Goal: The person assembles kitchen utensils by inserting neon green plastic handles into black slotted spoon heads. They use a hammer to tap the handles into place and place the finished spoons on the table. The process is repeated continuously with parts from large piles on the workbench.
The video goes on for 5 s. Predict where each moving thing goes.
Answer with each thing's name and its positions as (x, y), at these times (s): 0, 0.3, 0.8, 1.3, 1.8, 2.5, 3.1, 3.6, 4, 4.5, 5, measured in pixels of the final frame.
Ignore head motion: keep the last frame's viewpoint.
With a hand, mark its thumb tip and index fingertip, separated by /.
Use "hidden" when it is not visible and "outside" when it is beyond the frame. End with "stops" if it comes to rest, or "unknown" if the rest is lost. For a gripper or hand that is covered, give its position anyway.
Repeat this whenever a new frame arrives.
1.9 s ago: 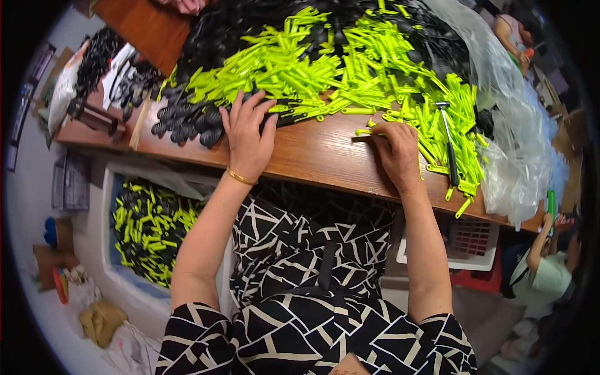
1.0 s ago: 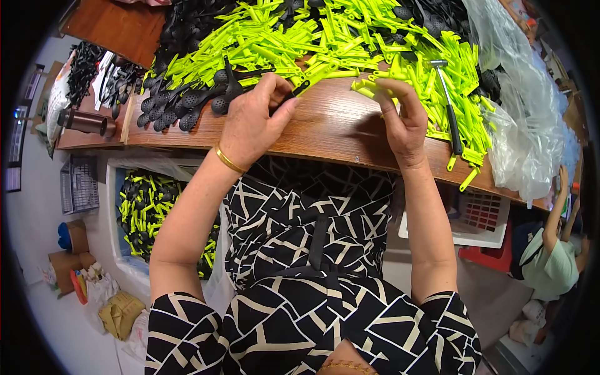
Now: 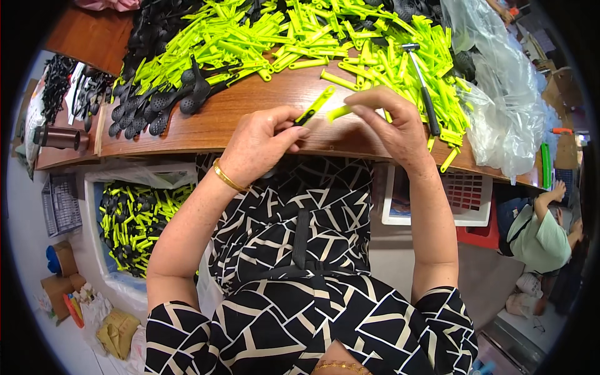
small hammer with black grip: (424, 89) (424, 89) (424, 89) (424, 89) (424, 89) (424, 89) (424, 89) (424, 89) (424, 89) (422, 88) (414, 81)
black slotted spoon: (299, 123) (269, 96) (247, 99) (253, 100) (252, 101) (283, 107) (289, 125) (289, 132) (269, 164) (261, 165) (266, 165)
neon green handle half: (318, 103) (286, 80) (259, 77) (262, 80) (261, 80) (281, 81) (293, 93) (299, 105) hidden hidden hidden
neon green handle half: (343, 111) (360, 100) (365, 104) stops
neon green handle half: hidden hidden hidden (343, 32) (340, 24) (291, 96) (314, 104) (303, 107) (281, 145) (265, 139) (270, 138)
left hand: (302, 130)/(304, 124) (275, 99)/(276, 99) (255, 90)/(260, 94) (257, 98)/(261, 97) (256, 99)/(264, 99) (286, 105)/(294, 98) (292, 122)/(302, 115) (295, 127)/(304, 127) (273, 164)/(280, 162) (262, 157)/(274, 167) (271, 165)/(281, 166)
right hand: (355, 110)/(351, 101) (368, 99)/(369, 95) (355, 66)/(356, 56) (346, 38)/(343, 25) (344, 35)/(346, 24) (295, 114)/(290, 96) (314, 98)/(316, 79) (305, 102)/(310, 83) (281, 139)/(282, 131) (424, 100)/(435, 93) (424, 113)/(432, 92)

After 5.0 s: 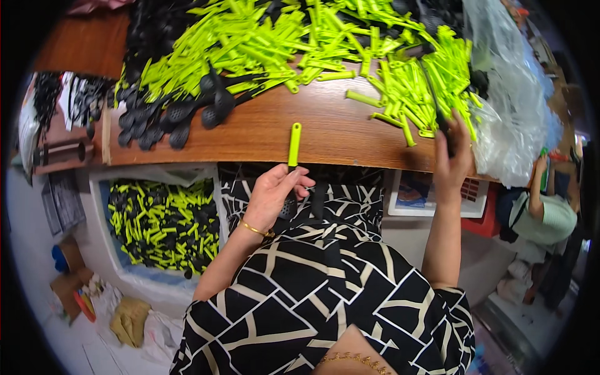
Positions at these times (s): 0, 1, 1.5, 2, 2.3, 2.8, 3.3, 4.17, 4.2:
small hammer with black grip: (434, 98) (372, 124) (379, 119) (369, 101) stops
black slotted spoon: (292, 171) (290, 171) (270, 169) hidden hidden hidden hidden hidden hidden
neon green handle half: (294, 144) (302, 146) (262, 145) hidden hidden hidden hidden hidden hidden
black slotted spoon with green handle: (244, 97) (244, 97) (244, 97) (249, 96) (271, 117) (296, 135) (287, 129) stops
left hand: (297, 171)/(305, 170) (286, 163)/(302, 165) (261, 170)/(270, 163) (181, 194)/(167, 182) (235, 156)/(234, 142) (297, 136)/(300, 128) (288, 128)/(291, 121) stops
right hand: (439, 132)/(450, 114) (392, 155)/(391, 138) (398, 144)/(400, 128) (283, 88)/(271, 79) (306, 101)/(295, 95) (350, 91)/(346, 75) (384, 56)/(383, 44) (321, 14)/(328, 11) (320, 13)/(326, 11)

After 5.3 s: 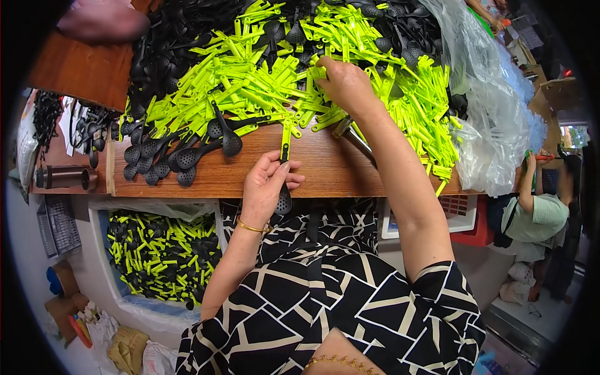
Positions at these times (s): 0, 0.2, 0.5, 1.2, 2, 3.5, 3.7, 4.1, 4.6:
small hammer with black grip: (360, 144) (360, 144) (360, 144) (360, 144) (365, 149) (319, 186) (343, 168) (366, 154) (363, 154)
black slotted spoon with green handle: (284, 163) (284, 162) (292, 165) (301, 177) (274, 201) (281, 202) (277, 200) (207, 226) hidden
neon green handle half: (321, 67) (328, 70) (321, 123) (314, 157) (271, 179) (281, 179) (276, 179) (204, 210) hidden
left hand: (285, 164)/(287, 154) (286, 163)/(287, 154) (293, 163)/(297, 155) (305, 175)/(309, 167) (273, 198)/(284, 201) (282, 204)/(283, 199) (276, 200)/(283, 200) (210, 225)/(212, 219) (207, 146)/(203, 144)
right hand: (317, 79)/(324, 68) (323, 72)/(323, 60) (319, 116)/(314, 109) (314, 159)/(296, 133) (374, 164)/(382, 157) (346, 194)/(329, 182) (359, 183)/(352, 167) (384, 146)/(382, 137) (341, 99)/(337, 92)

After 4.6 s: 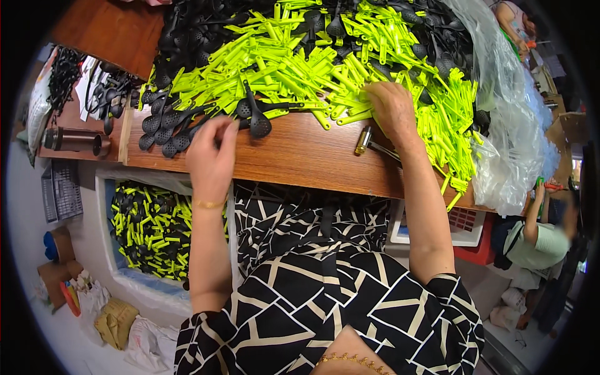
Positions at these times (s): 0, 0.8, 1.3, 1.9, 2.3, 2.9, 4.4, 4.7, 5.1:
black slotted spoon with green handle: (252, 103) (239, 97) (239, 100) (287, 142) (284, 139) (290, 140) stops
neon green handle half: hidden hidden hidden hidden (374, 59) (348, 114) (339, 128) stops
neon green handle half: hidden hidden hidden hidden hidden hidden hidden (373, 76) (358, 91)
left hand: (233, 124)/(229, 123) (245, 95)/(233, 90) (245, 99)/(238, 95) (290, 141)/(290, 134) (286, 139)/(287, 132) (291, 142)/(290, 133) stops
right hand: (371, 97)/(368, 90) (377, 84)/(381, 80) (377, 57)/(385, 50) (388, 69)/(381, 70) (376, 58)/(375, 50) (355, 108)/(354, 104) (390, 95)/(388, 90) (378, 89)/(376, 85) (359, 92)/(362, 72)

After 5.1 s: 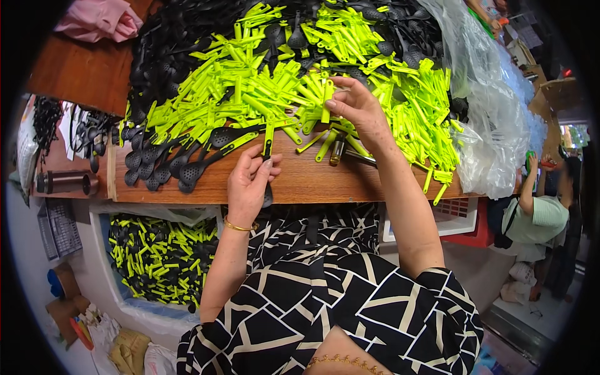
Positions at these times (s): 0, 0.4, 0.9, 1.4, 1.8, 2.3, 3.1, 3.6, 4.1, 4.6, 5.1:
small hammer with black grip: (364, 159) (364, 159) (364, 159) (366, 160) (294, 186) (289, 182) (308, 181) (363, 155) stops
black slotted spoon with green handle: (266, 159) (282, 169) (279, 183) (257, 209) (260, 208) (261, 209) (251, 207) hidden hidden hidden hidden
neon green handle half: (327, 101) (285, 139) (284, 159) (250, 188) (255, 184) (257, 185) (251, 185) hidden hidden hidden hidden
black slotted spoon with green handle: (218, 156) (218, 156) (218, 156) (218, 156) (218, 156) (218, 156) (218, 156) (218, 156) (227, 155) (229, 162) (235, 166)
left hand: (268, 160)/(267, 149) (286, 171)/(287, 157) (283, 180)/(287, 178) (255, 204)/(271, 212) (263, 207)/(275, 208) (263, 206)/(275, 207) (251, 206)/(262, 206) (202, 235)/(198, 232) (229, 160)/(226, 148) (232, 167)/(229, 151) (236, 172)/(232, 162)
right hand: (327, 103)/(329, 81) (286, 146)/(284, 115) (285, 171)/(283, 140) (379, 166)/(381, 156) (324, 188)/(310, 176) (315, 181)/(301, 172) (333, 182)/(321, 170) (319, 153)/(313, 141) (321, 94)/(315, 82) (323, 92)/(314, 77) (349, 78)/(349, 67)

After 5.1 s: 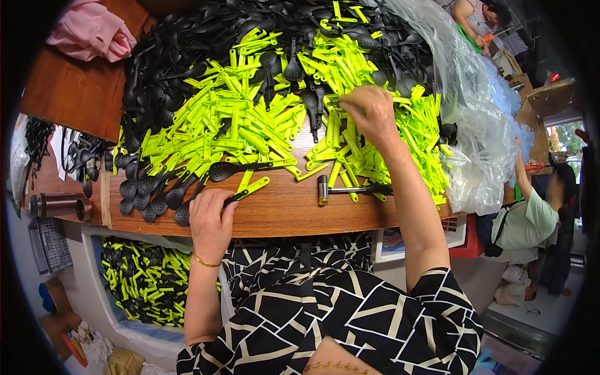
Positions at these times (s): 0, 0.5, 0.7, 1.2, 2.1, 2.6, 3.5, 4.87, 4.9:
left hand: (234, 205)/(230, 195) (245, 203)/(238, 195) (243, 201)/(237, 190) (241, 196)/(236, 182) (237, 196)/(234, 183) (236, 190)/(230, 177) (230, 192)/(223, 180) stops
right hand: (343, 108)/(343, 97) (323, 120)/(308, 98) (342, 132)/(325, 120) (365, 126)/(365, 101) (322, 78)/(322, 73) (372, 107)/(368, 102) (358, 140)/(352, 121) (368, 86)/(360, 76) (374, 91)/(367, 83)

